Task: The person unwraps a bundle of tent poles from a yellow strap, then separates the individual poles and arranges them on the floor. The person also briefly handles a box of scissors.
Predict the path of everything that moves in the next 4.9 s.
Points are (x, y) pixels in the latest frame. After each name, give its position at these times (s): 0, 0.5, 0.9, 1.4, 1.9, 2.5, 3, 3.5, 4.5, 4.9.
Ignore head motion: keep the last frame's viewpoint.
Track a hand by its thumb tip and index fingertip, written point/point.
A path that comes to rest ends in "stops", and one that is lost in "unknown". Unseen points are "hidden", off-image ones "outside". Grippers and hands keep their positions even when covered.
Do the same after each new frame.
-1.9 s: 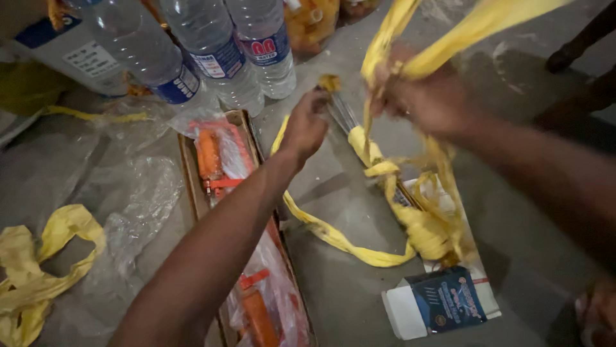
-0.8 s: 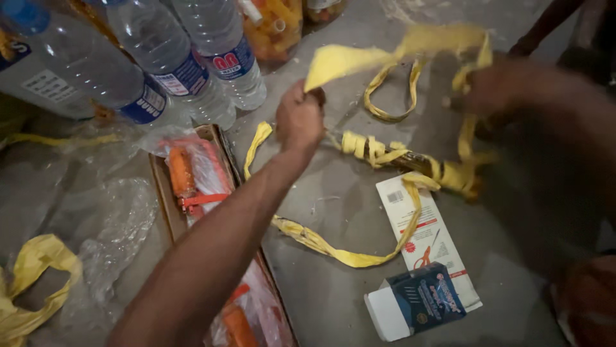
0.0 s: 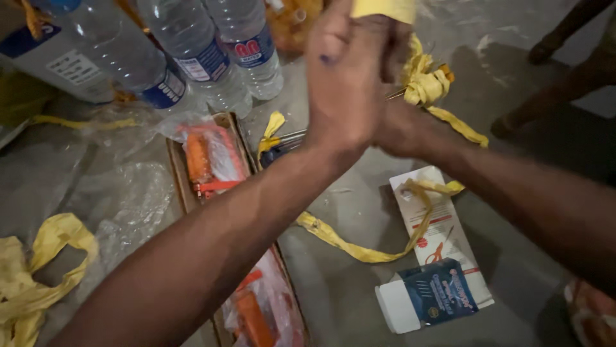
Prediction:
yellow strap: (414, 87) (412, 78) (392, 88) (395, 86) (376, 139) (372, 107) (385, 125) (401, 129) (462, 141) (432, 122)
bundle of metal poles: (313, 133) (383, 108) (356, 149) (334, 155) (318, 172) (308, 180) (316, 181) (323, 168) (370, 178) (350, 168)
left hand: (383, 7)/(397, 32) (388, 30)/(404, 24) (349, 140)/(324, 108) (363, 175)/(314, 160) (332, 183)/(308, 165) (325, 184)/(309, 165) (342, 187)/(322, 167) (336, 185)/(333, 162) (343, 202)/(348, 185) (338, 194)/(335, 174)
right hand: (358, 130)/(363, 119) (352, 156)/(337, 125) (391, 42)/(381, 49) (503, 309)/(440, 292) (498, 63)/(490, 31) (338, 164)/(340, 113) (406, 126)/(416, 134) (432, 154)/(434, 111) (488, 103)/(502, 98) (440, 88)/(460, 64)

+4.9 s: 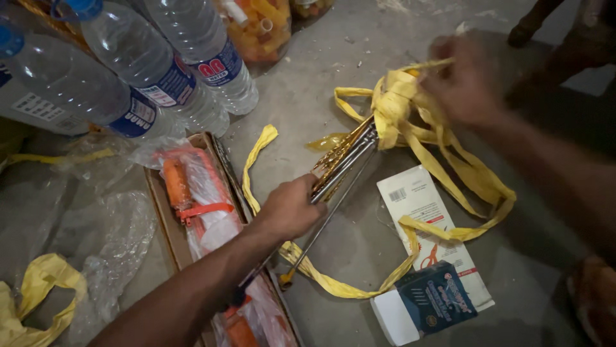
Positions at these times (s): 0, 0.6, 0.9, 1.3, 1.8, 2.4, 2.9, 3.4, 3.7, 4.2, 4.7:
yellow strap: (414, 120) (421, 130) (406, 93) (387, 88) (353, 74) (357, 76) (385, 90) (374, 83) (391, 101) (436, 143) (411, 108)
bundle of metal poles: (332, 178) (339, 181) (333, 166) (333, 159) (322, 150) (321, 152) (343, 160) (334, 162) (347, 163) (396, 211) (350, 172)
left hand: (321, 208)/(318, 185) (338, 213)/(333, 198) (327, 197)/(329, 195) (345, 197)/(336, 195) (366, 159)/(318, 118) (339, 167)/(312, 104) (357, 178)/(340, 131) (354, 170)/(334, 127) (355, 178)/(344, 138) (395, 234)/(408, 184) (369, 186)/(356, 136)
right hand: (416, 86)/(436, 58) (432, 83)/(427, 72) (444, 68)/(389, 90) (367, 112)/(351, 112) (360, 143)/(329, 100) (342, 142)/(332, 128) (399, 108)/(405, 89) (377, 132)/(369, 111) (405, 87)/(405, 60) (441, 82)/(435, 80) (435, 123)/(438, 118)

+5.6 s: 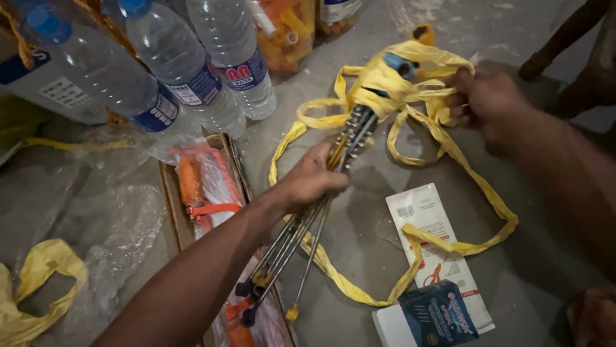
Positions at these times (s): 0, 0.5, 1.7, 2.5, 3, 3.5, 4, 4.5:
yellow strap: (404, 101) (409, 104) (366, 116) (343, 137) (380, 140) (379, 123) (381, 123) (368, 143)
bundle of metal poles: (332, 173) (345, 183) (317, 171) (335, 197) (325, 195) (272, 184) (291, 196) (331, 231)
left hand: (346, 182)/(346, 162) (369, 193)/(361, 152) (319, 198)/(334, 186) (350, 204)/(337, 178) (330, 222)/(337, 216) (298, 177)/(301, 171) (314, 196)/(314, 187) (355, 246)/(351, 235)
right hand: (458, 78)/(449, 88) (551, 8)/(554, 7) (382, 144)/(366, 124) (368, 152)/(369, 143) (430, 95)/(426, 99) (502, 48)/(490, 47) (521, 10)/(501, 26) (397, 149)/(404, 175)

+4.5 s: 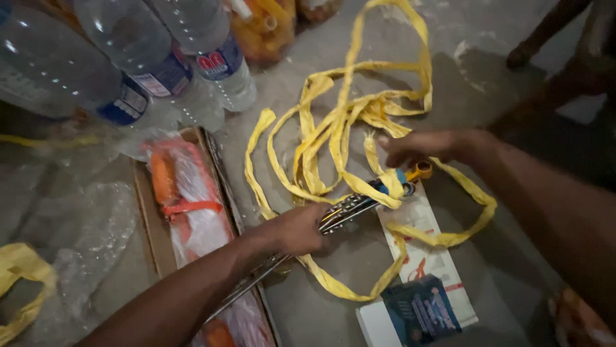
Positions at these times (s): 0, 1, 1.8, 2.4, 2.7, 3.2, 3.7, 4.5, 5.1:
yellow strap: (351, 135) (370, 138) (362, 143) (345, 149) (339, 154) (325, 183) (307, 110) hidden hidden
bundle of metal poles: (313, 227) (257, 193) (177, 192) (189, 189) (196, 207) (244, 230) outside (200, 299) (287, 204)
small dark blue box with white flap: (412, 312) (412, 312) (412, 312) (412, 312) (412, 312) (412, 312) (412, 312) (412, 312) (503, 313)
left hand: (337, 242)/(334, 231) (286, 212)/(284, 197) (190, 212)/(189, 209) (221, 197)/(214, 191) (222, 221)/(222, 204) (264, 251)/(267, 238) outside (220, 330)/(227, 314) (299, 208)/(294, 206)
right hand: (380, 141)/(388, 168) (504, 23)/(507, 25) (490, 22)/outside (344, 158)/(357, 115) (295, 241)/(286, 205) (331, 217)/(320, 207) (265, 59)/(245, 40) (394, 273)/(353, 225) (485, 334)/(454, 298)

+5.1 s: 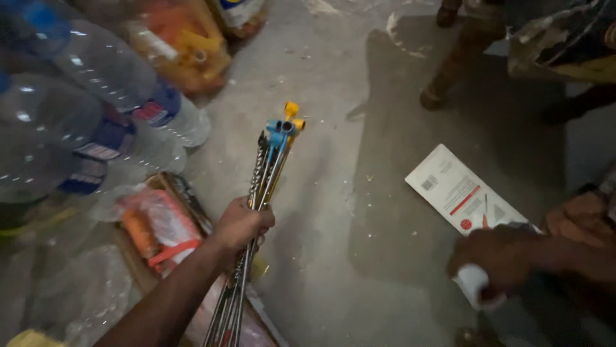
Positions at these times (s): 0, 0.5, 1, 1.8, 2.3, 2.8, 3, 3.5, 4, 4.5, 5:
bundle of metal poles: (252, 222) (252, 231) (258, 239) (267, 213) (274, 207) (260, 206) stops
pack of orange scissors: (467, 200) (460, 165) (416, 190) stops
long metal pole with yellow end: hidden (253, 247) (262, 257) (275, 203) (291, 217) (297, 218) (292, 216) (292, 216) (333, 234) (336, 199) (315, 179)
left hand: (271, 220)/(267, 220) (267, 231)/(263, 227) (271, 234)/(271, 219) (288, 194)/(286, 199) (272, 166)/(255, 163) (259, 176)/(261, 176) (235, 161)/(243, 170) (231, 136)/(244, 134) (272, 167)/(289, 171) (308, 236)/(314, 218) (339, 257)/(331, 265)
right hand: (483, 289)/(449, 261) (471, 167)/(478, 158) (432, 256)/(418, 213) (361, 311)/(348, 282) (335, 269)/(332, 280) (346, 282)/(337, 277) (369, 298)/(352, 287) (314, 274)/(319, 277) (374, 288)/(383, 284) (356, 237)/(349, 241) (331, 209)/(325, 209)

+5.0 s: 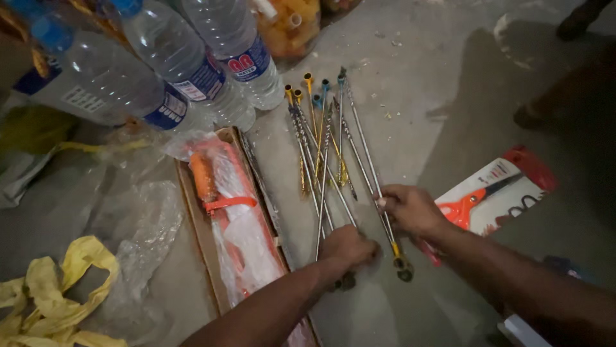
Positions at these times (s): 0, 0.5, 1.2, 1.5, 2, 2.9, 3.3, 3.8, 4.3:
long metal pole with yellow end: (371, 169) (397, 174) (412, 128) (405, 127) stops
long metal pole with yellow end: (330, 176) (385, 248) (394, 122) (396, 125) (396, 131) stops
long metal pole with black end: (371, 191) (371, 191) (371, 191) (371, 191) (371, 191) (384, 232) (423, 130) (414, 126) (413, 122)
short metal pole with blue end: (340, 125) (340, 125) (340, 125) (340, 125) (340, 125) (350, 144) (338, 159) (348, 172) (348, 171)
left hand: (376, 251)/(365, 257) (397, 335)/(402, 322) (398, 192)/(390, 185) (400, 209)/(390, 207) (378, 195)/(376, 196) (336, 183)/(327, 183) (334, 184)/(325, 187) (347, 202)/(341, 202) (340, 280)/(349, 268)
right hand: (380, 202)/(373, 201) (405, 213)/(397, 212) (414, 156)/(413, 154) (409, 161)/(407, 150) (399, 179)/(402, 169) (398, 302)/(392, 293) (423, 194)/(426, 196) (418, 183)/(421, 170) (431, 185)/(427, 167)

